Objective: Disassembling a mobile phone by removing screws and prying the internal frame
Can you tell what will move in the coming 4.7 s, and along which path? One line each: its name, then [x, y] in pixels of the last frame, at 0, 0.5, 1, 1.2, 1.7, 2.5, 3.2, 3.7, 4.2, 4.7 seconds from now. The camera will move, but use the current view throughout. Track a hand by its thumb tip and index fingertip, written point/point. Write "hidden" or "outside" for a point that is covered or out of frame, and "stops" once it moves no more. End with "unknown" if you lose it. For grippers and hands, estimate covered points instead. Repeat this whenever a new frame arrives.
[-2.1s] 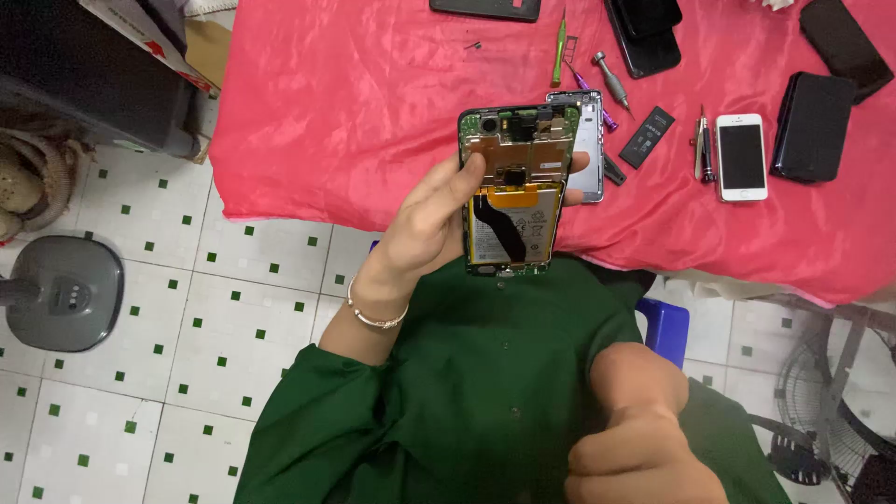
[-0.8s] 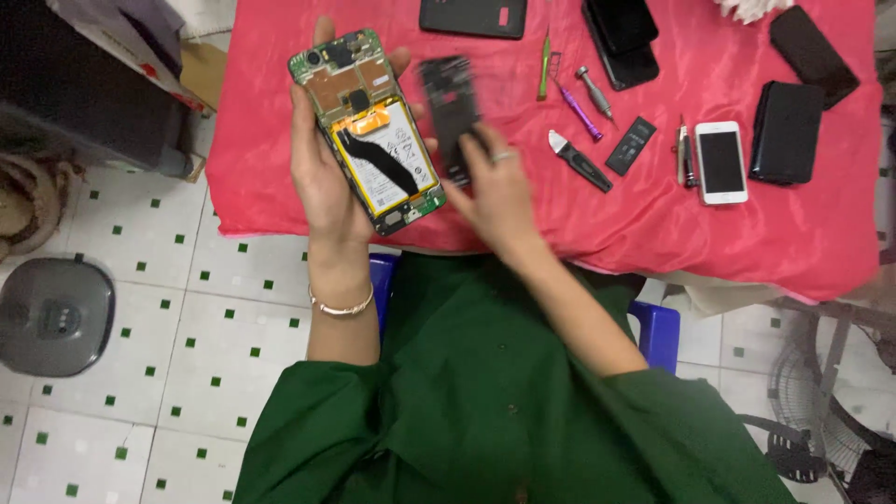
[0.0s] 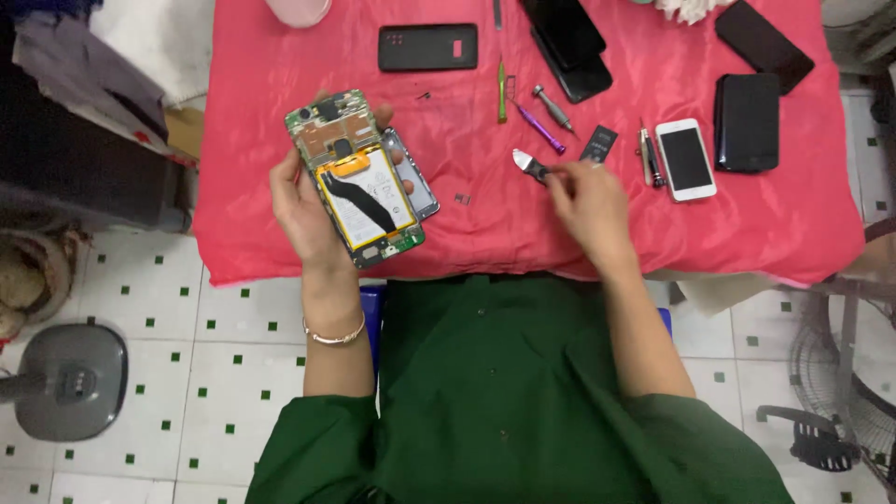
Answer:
opened phone with exposed battery and boards: [354, 179] [433, 190] [448, 227] [448, 231] [466, 228] [489, 248] [478, 241] [476, 233] [459, 202] [447, 204]
black precision screwdriver: [651, 155] [651, 155] [651, 155] [639, 143] [633, 117] [561, 251] [584, 255] [558, 257] [519, 260] [513, 265]
left hand: [279, 130]/[343, 107] [369, 137]/[443, 119] [418, 195]/[476, 157] [450, 215]/[487, 169] [469, 230]/[504, 178] [487, 239]/[520, 218] [478, 228]/[503, 208] [474, 212]/[495, 195] [442, 175]/[495, 162] [404, 167]/[477, 155]
right hand: [550, 176]/[554, 170] [652, 162]/[666, 166] [642, 162]/[663, 163] [658, 152]/[669, 160] [682, 125]/[668, 107] [588, 243]/[593, 221] [614, 249]/[622, 222] [591, 244]/[597, 225] [556, 254]/[556, 239] [554, 267]/[553, 250]

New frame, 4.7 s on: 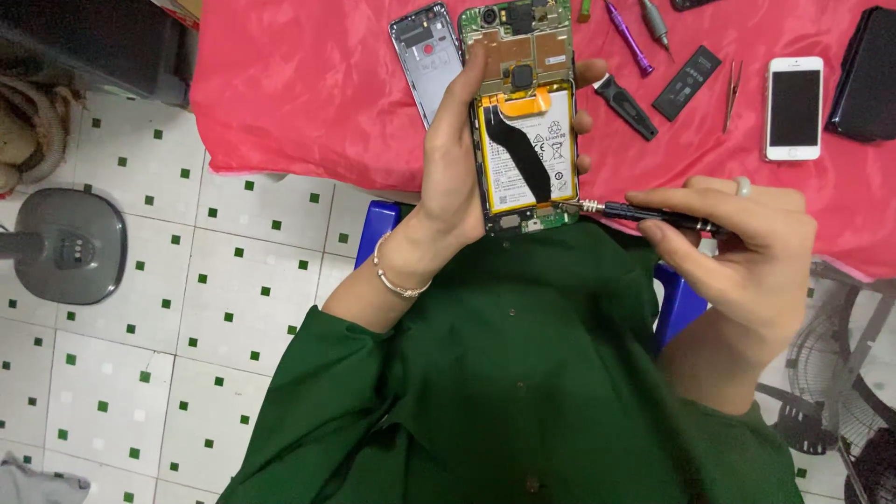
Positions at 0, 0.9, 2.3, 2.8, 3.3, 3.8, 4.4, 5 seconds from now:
opened phone with exposed battery and boards: [522, 115] [487, 113] [507, 148] [492, 159] [462, 165] [472, 155] [473, 152] [494, 145]
black precision screwdriver: [637, 213] [643, 155] [632, 256] [643, 250] [641, 235] [631, 231] [620, 229] [652, 198]
left hand: [478, 49]/[579, 51] [427, 55]/[539, 34] [456, 81]/[581, 91] [490, 147]/[549, 104] [482, 180]/[522, 112] [478, 150]/[533, 98] [477, 163]/[525, 105] [522, 209]/[547, 143]
right hand: [635, 220]/[638, 199] [663, 177]/[645, 155] [577, 283]/[598, 251] [590, 280]/[600, 248] [594, 268]/[593, 240] [587, 264]/[593, 233] [584, 265]/[589, 229] [626, 232]/[611, 209]

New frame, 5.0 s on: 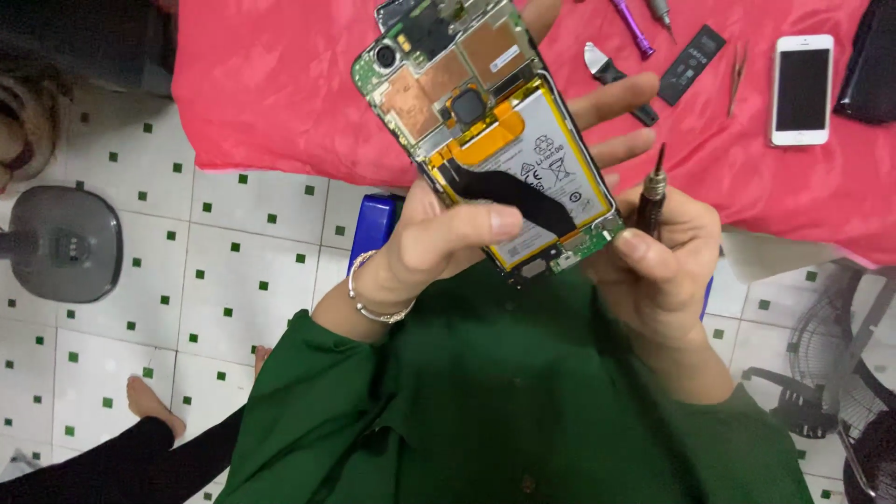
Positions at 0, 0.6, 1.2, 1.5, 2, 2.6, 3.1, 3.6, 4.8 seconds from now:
opened phone with exposed battery and boards: [484, 143] [480, 148] [504, 157] [512, 149] [478, 145] [491, 219] [484, 140] [490, 151] [495, 163]
black precision screwdriver: [652, 196] [619, 236] [617, 175] [615, 163] [637, 183] [646, 188] [714, 184] [613, 269] [613, 227]
left hand: [513, 213]/[539, 141] [556, 200]/[598, 134] [586, 193]/[532, 33] [585, 195]/[531, 28] [512, 200]/[475, 100] [524, 274]/[509, 144] [428, 176]/[464, 25] [466, 205]/[493, 37] [520, 260]/[553, 94]
right hand: [625, 233]/[609, 207] [587, 222]/[609, 199] [575, 190]/[609, 161] [575, 178]/[603, 150] [591, 192]/[603, 164] [603, 196]/[610, 186] [662, 208]/[637, 208] [576, 236]/[594, 221] [563, 234]/[593, 226]

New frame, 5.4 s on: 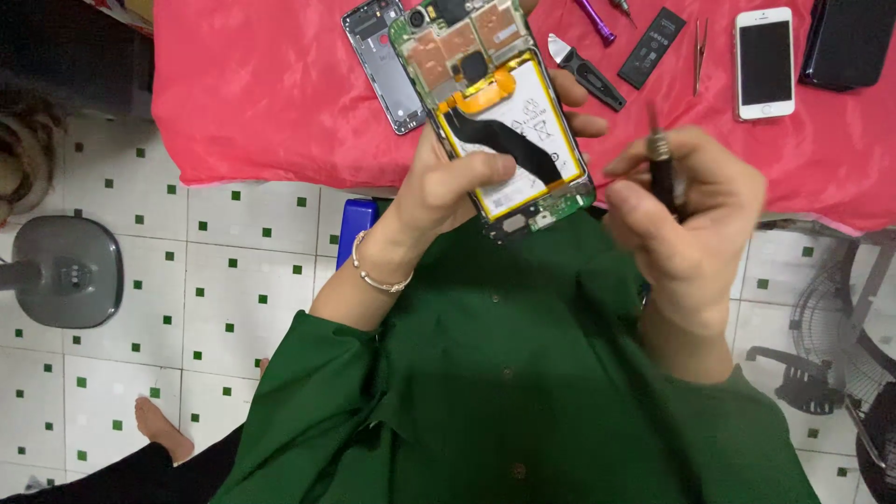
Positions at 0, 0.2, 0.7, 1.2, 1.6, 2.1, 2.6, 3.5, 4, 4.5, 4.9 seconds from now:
opened phone with exposed battery and boards: [490, 112] [474, 107] [459, 112] [467, 111] [459, 112] [436, 116] [441, 121] [455, 112] [419, 117] [350, 137] [411, 174]
black precision screwdriver: [661, 168] [670, 163] [638, 188] [624, 185] [622, 183] [621, 186] [626, 215] [598, 226] [606, 219] [583, 178] [602, 190]
left hand: [519, 163]/[556, 96] [510, 148]/[546, 76] [490, 141]/[530, 79] [484, 127]/[499, 113] [481, 127]/[490, 115] [468, 126]/[510, 82] [463, 138]/[521, 101] [453, 101]/[507, 69] [426, 112]/[474, 65] [381, 149]/[413, 80] [450, 193]/[464, 138]
right hand: [610, 176]/[621, 166] [611, 172]/[623, 163] [585, 198]/[601, 182] [575, 210]/[590, 180] [563, 211]/[590, 177] [570, 202]/[590, 169] [560, 232]/[584, 194] [586, 228]/[599, 194] [593, 214]/[607, 186] [597, 184]/[584, 178] [565, 212]/[574, 185]

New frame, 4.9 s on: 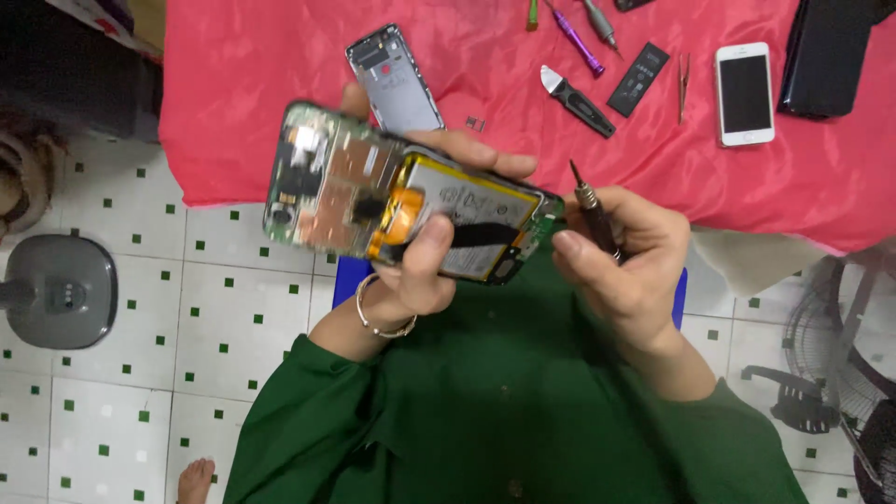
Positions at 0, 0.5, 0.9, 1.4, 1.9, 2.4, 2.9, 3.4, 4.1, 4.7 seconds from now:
opened phone with exposed battery and boards: [413, 199] [432, 277] [421, 262] [327, 127] [422, 125] [551, 103] [453, 185] [461, 248] [492, 263] [495, 262]
black precision screwdriver: [594, 213] [591, 205] [592, 216] [552, 102] [546, 108] stops
black-handled pry knife: [577, 102] [577, 102] [577, 102] [577, 102] [577, 102] [577, 102] [577, 102] [582, 94] [627, 230] [610, 234]
left hand: [451, 218]/[464, 167] [489, 268]/[512, 209] [468, 255]/[477, 195] [351, 135]/[265, 30] [440, 129]/[411, 61] [447, 110]/outside [479, 215]/[455, 133] [504, 284]/[482, 185] [495, 314]/[531, 206] [488, 286]/[541, 212]
right hand: [559, 234]/[567, 209] [557, 216]/[563, 215] [556, 222]/[566, 224] [550, 111]/[555, 92] [533, 184]/[512, 143] [619, 98]/[604, 98] [535, 134]/[523, 114] [590, 105]/[597, 93] [562, 231]/[553, 227] [556, 226]/[550, 226]

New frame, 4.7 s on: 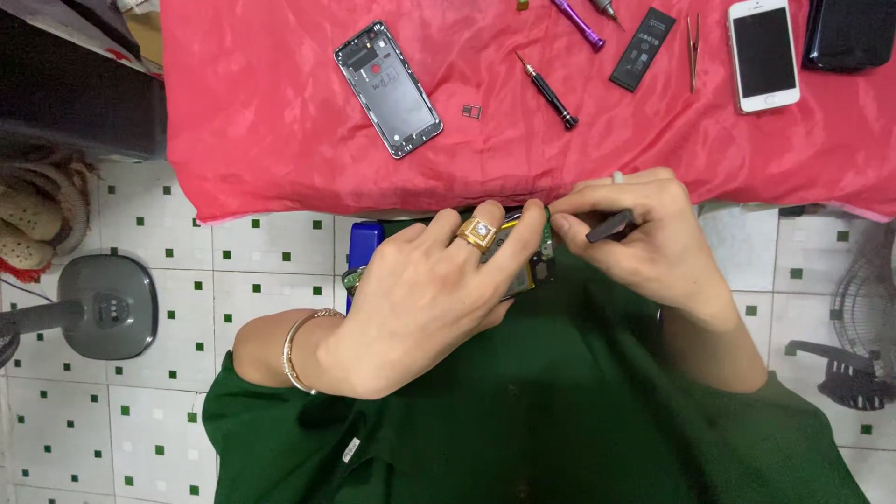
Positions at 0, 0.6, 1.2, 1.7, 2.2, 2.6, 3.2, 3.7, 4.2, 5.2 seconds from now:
opened phone with exposed battery and boards: [490, 263] [503, 258] [494, 263] [487, 271] [490, 270] [498, 267] [507, 272] [505, 277] [509, 277] [513, 240]
black-handled pry knife: [608, 227] [560, 214] [536, 221] [526, 229] [523, 231] [552, 226] [569, 236] [563, 243] [578, 253] [612, 219]
left hand: [487, 286]/[532, 209] [514, 296]/[530, 207] [513, 270]/[513, 234] [495, 249]/[496, 243] [502, 274]/[502, 259] [504, 260]/[510, 247] [508, 254]/[519, 247] [508, 254]/[513, 255] [514, 260]/[518, 254] [539, 272]/[512, 241]
right hand: [552, 220]/[547, 221] [548, 229]/[540, 223] [536, 239]/[529, 238] [532, 247]/[523, 247] [528, 255]/[521, 245] [535, 251]/[528, 236] [544, 254]/[539, 238] [537, 262]/[532, 246] [543, 258]/[539, 244] [559, 216]/[559, 201]

